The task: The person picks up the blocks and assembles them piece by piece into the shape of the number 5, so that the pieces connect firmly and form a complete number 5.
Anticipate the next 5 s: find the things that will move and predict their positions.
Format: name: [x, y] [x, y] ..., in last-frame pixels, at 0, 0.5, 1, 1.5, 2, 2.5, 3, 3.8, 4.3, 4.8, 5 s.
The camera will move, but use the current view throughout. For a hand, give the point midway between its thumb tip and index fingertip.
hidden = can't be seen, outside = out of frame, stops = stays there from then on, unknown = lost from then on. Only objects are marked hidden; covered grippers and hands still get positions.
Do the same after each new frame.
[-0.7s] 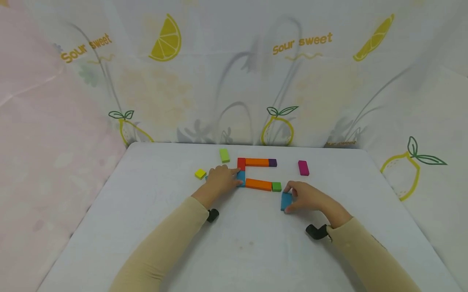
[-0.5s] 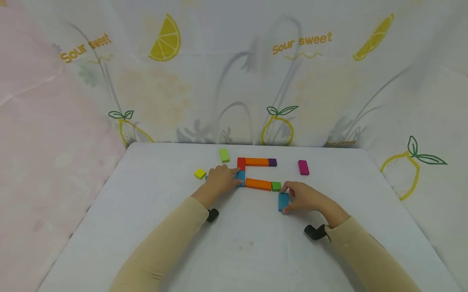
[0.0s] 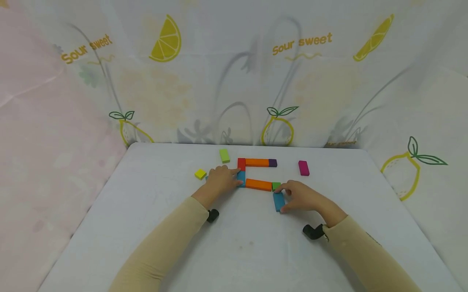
right hand: [274, 203] [274, 202] [275, 201] [275, 201] [275, 201] [276, 201] [281, 189] [294, 165] [296, 166] [299, 168] [300, 169]

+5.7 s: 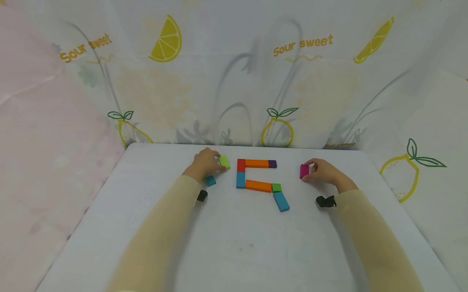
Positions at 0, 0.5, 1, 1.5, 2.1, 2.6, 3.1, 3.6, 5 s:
magenta rectangular block: [304, 171] [302, 177] [299, 185] [296, 192] [289, 204] [282, 215] [280, 221] [283, 223] [280, 221]
lime green rectangular block: [224, 162] [226, 171] [228, 183] [232, 195] [240, 207] [242, 213] [245, 218] [247, 222] [252, 223]
left hand: [219, 163] [220, 173] [222, 185] [227, 197] [235, 209] [237, 216] [240, 221] [242, 225] [248, 223]
right hand: [301, 172] [299, 178] [296, 186] [292, 193] [284, 206] [278, 217] [276, 224] stops

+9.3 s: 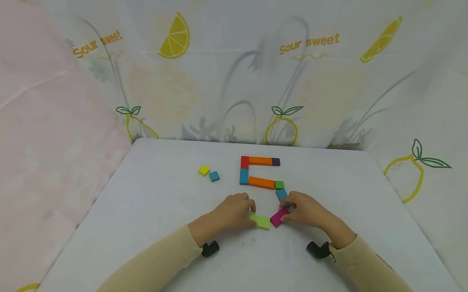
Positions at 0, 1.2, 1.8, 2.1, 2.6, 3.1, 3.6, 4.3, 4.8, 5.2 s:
small blue square block: [214, 176] hidden [214, 176] [214, 176] [215, 177] [221, 187] [232, 203] [234, 207] [240, 213] [243, 213]
left hand: [252, 221] [223, 186] [213, 176] [210, 176] [210, 178] [216, 189] [228, 206] [231, 208] [238, 215] [239, 216]
right hand: [276, 216] [256, 224] stops

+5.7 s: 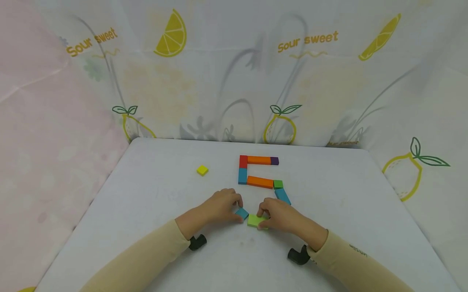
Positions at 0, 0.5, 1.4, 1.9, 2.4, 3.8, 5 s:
small yellow square block: [203, 170] [203, 170] [203, 170] [203, 170] [203, 169] [218, 185] [233, 201]
left hand: [238, 216] [239, 216] [213, 181] [199, 171] [197, 171] [215, 188] [231, 205]

